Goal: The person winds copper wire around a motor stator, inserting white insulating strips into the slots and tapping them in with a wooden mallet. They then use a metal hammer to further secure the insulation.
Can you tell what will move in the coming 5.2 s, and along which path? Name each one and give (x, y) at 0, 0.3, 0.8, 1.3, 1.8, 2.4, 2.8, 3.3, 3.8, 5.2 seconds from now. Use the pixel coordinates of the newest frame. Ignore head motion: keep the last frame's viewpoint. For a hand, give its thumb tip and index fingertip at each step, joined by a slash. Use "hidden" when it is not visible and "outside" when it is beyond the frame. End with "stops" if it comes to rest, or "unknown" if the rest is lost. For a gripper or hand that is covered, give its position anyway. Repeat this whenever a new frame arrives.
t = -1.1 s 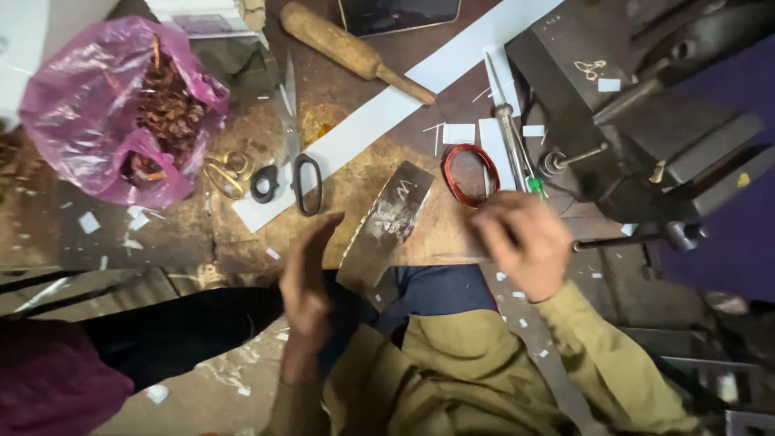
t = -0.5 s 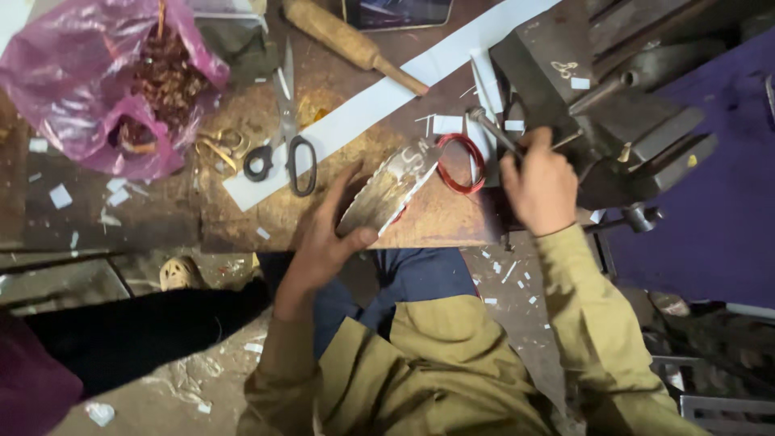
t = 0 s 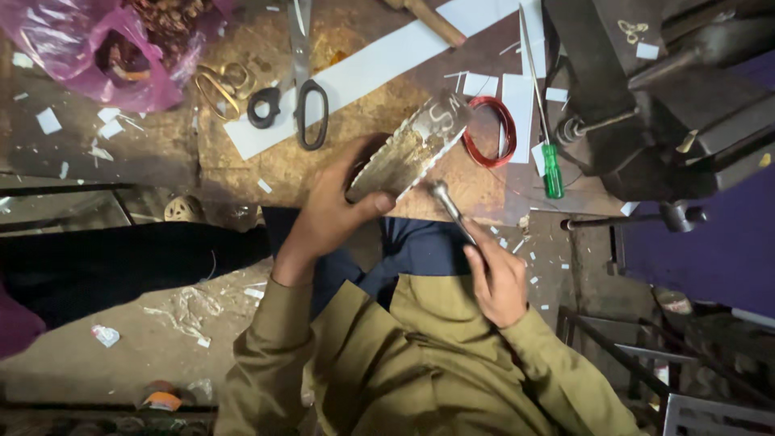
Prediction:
metal motor stator: (409, 148) (410, 151) (410, 146) (410, 155) (412, 139) (406, 150) (412, 149) (405, 159) (396, 152) (374, 160)
round-headed metal hammer: (459, 219) (444, 220) (494, 223) (457, 240) (486, 212) (455, 216) (486, 230) (517, 218) (490, 239) (478, 202)
left hand: (394, 202)/(379, 136) (398, 202)/(386, 143) (394, 206)/(381, 150) (397, 205)/(383, 150) (391, 206)/(380, 142) (394, 202)/(380, 140) (387, 209)/(374, 151) (309, 137)/(304, 117) (351, 178)/(364, 154) (343, 216)/(346, 160)
right hand: (472, 255)/(474, 230) (457, 256)/(456, 235) (489, 255)/(496, 226) (473, 264)/(477, 242) (484, 254)/(491, 239) (463, 250)/(466, 230) (490, 262)/(499, 240) (521, 257)/(531, 231) (495, 266)/(505, 245) (485, 239)/(489, 219)

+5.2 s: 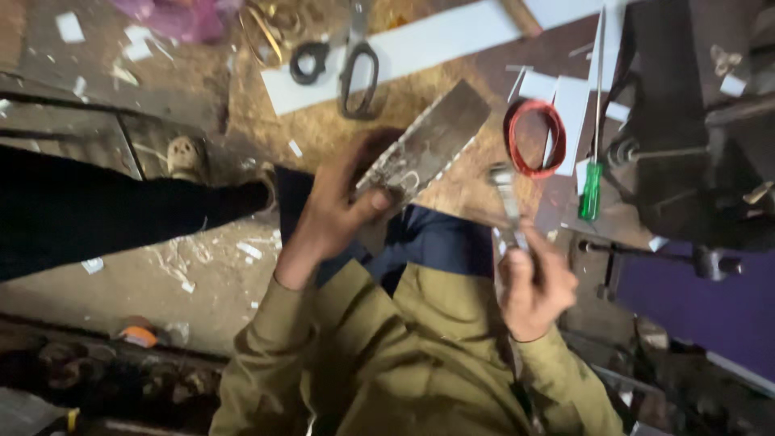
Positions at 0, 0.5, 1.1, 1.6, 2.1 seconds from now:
metal motor stator: (424, 145) (420, 153) (415, 145) stops
round-headed metal hammer: (511, 208) (541, 215) (602, 89) stops
left hand: (385, 202)/(389, 138) (374, 202)/(387, 137) (389, 207)/(385, 141) (389, 220)/(380, 145) (356, 190)/(369, 156)
right hand: (513, 249)/(521, 228) (551, 254)/(560, 231) (450, 178)/(458, 162) (430, 159)/(442, 146) (471, 160)/(480, 137)

